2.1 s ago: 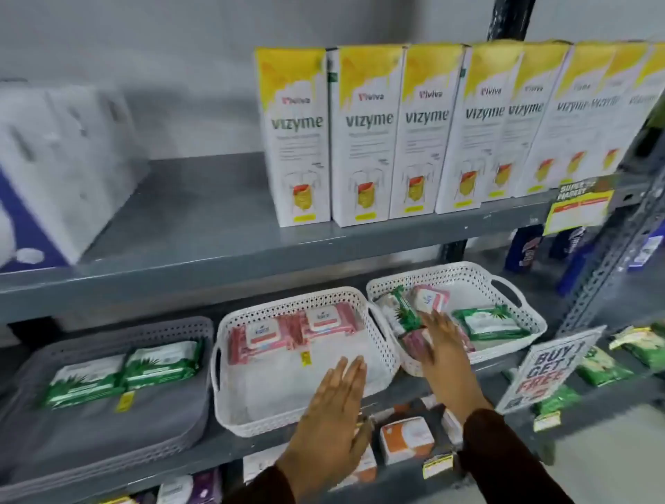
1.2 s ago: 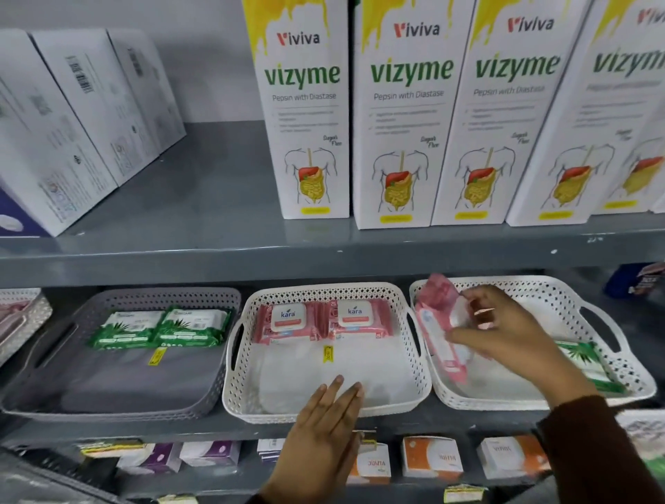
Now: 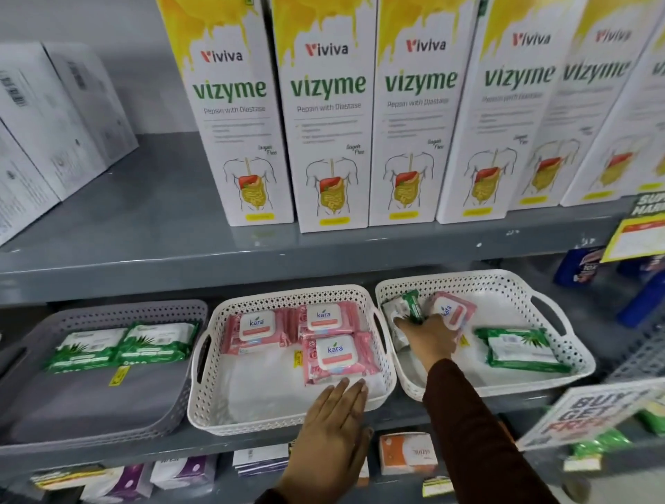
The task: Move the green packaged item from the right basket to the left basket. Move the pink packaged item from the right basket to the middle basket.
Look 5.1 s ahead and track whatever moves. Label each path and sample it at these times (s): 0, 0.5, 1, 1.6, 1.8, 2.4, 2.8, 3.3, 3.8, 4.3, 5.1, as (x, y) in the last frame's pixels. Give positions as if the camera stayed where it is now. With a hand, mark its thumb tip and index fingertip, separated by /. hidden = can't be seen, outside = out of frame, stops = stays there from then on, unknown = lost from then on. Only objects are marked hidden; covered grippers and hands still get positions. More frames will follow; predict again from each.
green and white wipes pack: (402, 315) (416, 299) (161, 347) (135, 380) (142, 388) stops
pink Kara wipes pack: (450, 312) (450, 312) (450, 312) (450, 312) (450, 312) (447, 312) (453, 309) (356, 298) (259, 374) stops
green and white wipes pack: (522, 349) (522, 349) (522, 349) (522, 349) (522, 349) (522, 349) (522, 349) (522, 349) (522, 349) (522, 349) (441, 349)
left hand: (371, 436)/(364, 397) (310, 442)/(311, 403) (102, 444)/(111, 421) (103, 446)/(120, 411) (184, 432)/(194, 387) (371, 436)/(364, 396) (347, 430)/(346, 393) (261, 440)/(253, 390) (245, 448)/(238, 396) (300, 447)/(290, 400) (377, 438)/(369, 397)
right hand: (392, 316)/(414, 329) (411, 301)/(418, 307) (146, 359)/(156, 361) (134, 360)/(155, 345) (203, 342)/(212, 335) (429, 327)/(445, 314) (424, 325)/(448, 307) (342, 318)/(359, 288) (247, 386)/(256, 354) (371, 331)/(365, 326) (453, 366)/(453, 338)

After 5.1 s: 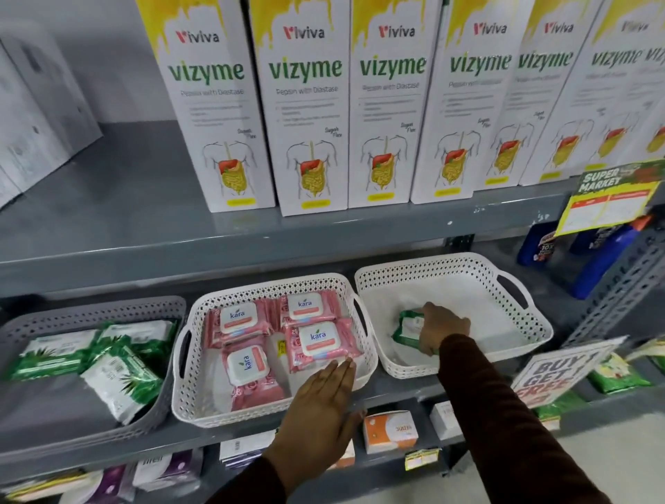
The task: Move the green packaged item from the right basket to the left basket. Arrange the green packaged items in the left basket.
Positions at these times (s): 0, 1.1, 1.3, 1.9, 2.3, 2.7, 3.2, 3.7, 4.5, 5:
green and white wipes pack: (122, 382) (122, 382) (122, 382) (122, 382) (122, 382) (122, 382) (122, 382) (121, 387) (126, 395) (121, 391)
green and white wipes pack: (418, 329) (4, 410) outside (20, 408) (3, 413) (14, 411) (31, 406) (22, 403) stops
left hand: (362, 414)/(352, 377) outside outside outside outside outside outside (25, 414)/(43, 414) (27, 365)/(47, 384) (55, 417)/(79, 395)
right hand: (429, 343)/(429, 318) (18, 400)/(43, 386) (75, 361)/(73, 347) (75, 383)/(52, 385) (21, 405)/outside (55, 373)/(28, 381) (57, 411)/(54, 396) (117, 351)/(98, 341) (100, 397)/(116, 363) (98, 392)/(127, 372)

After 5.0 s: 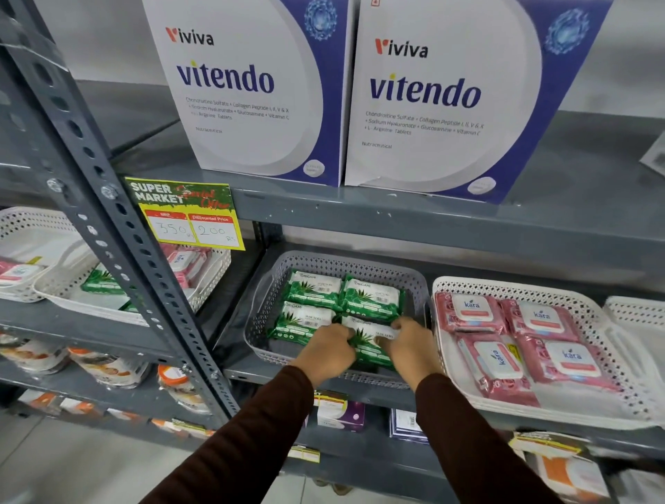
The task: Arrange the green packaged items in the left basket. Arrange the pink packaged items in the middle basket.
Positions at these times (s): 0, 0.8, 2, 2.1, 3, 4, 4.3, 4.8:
pink Kara wipes pack: (569, 362) (569, 362) (569, 362) (569, 362) (550, 363) (539, 364) (560, 366) (560, 366)
pink Kara wipes pack: (497, 367) (497, 367) (492, 355) (489, 354) (484, 352) stops
left hand: (347, 347)/(354, 334) (466, 329)/(473, 336) (479, 356)/(479, 341) (472, 354)/(476, 341) (485, 356)/(494, 349) (503, 323)/(491, 297) (468, 315)/(463, 285) (330, 298)/(321, 273)
right hand: (376, 338)/(391, 328) (531, 344)/(528, 352) (502, 370)/(495, 342) (506, 369)/(492, 339) (557, 364)/(546, 341) (541, 326)/(537, 303) (525, 314)/(520, 290) (359, 298)/(366, 278)

